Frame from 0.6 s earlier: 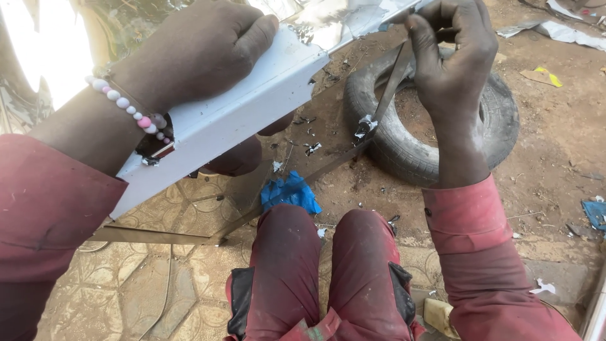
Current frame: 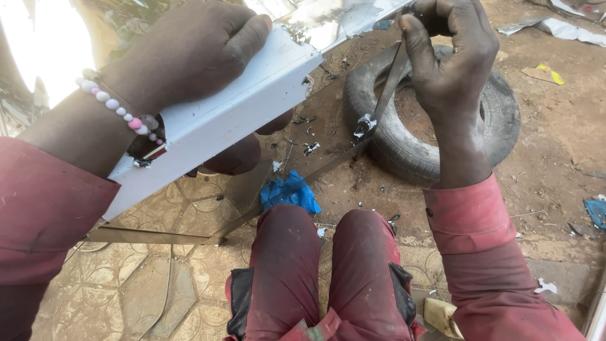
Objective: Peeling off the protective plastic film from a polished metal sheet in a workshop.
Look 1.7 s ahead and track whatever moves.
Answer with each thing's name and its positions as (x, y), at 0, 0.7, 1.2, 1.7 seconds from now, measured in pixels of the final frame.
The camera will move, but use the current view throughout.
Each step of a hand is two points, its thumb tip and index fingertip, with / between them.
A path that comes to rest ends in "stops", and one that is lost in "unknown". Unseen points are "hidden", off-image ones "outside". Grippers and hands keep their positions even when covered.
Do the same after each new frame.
black-and-white protective film scrap: (401, 16) (406, 14) (410, 17) (408, 29)
right hand: (410, 10)/(416, 18) (422, 4)/(418, 15) (428, 5)/(421, 13) (417, 3)/(413, 15)

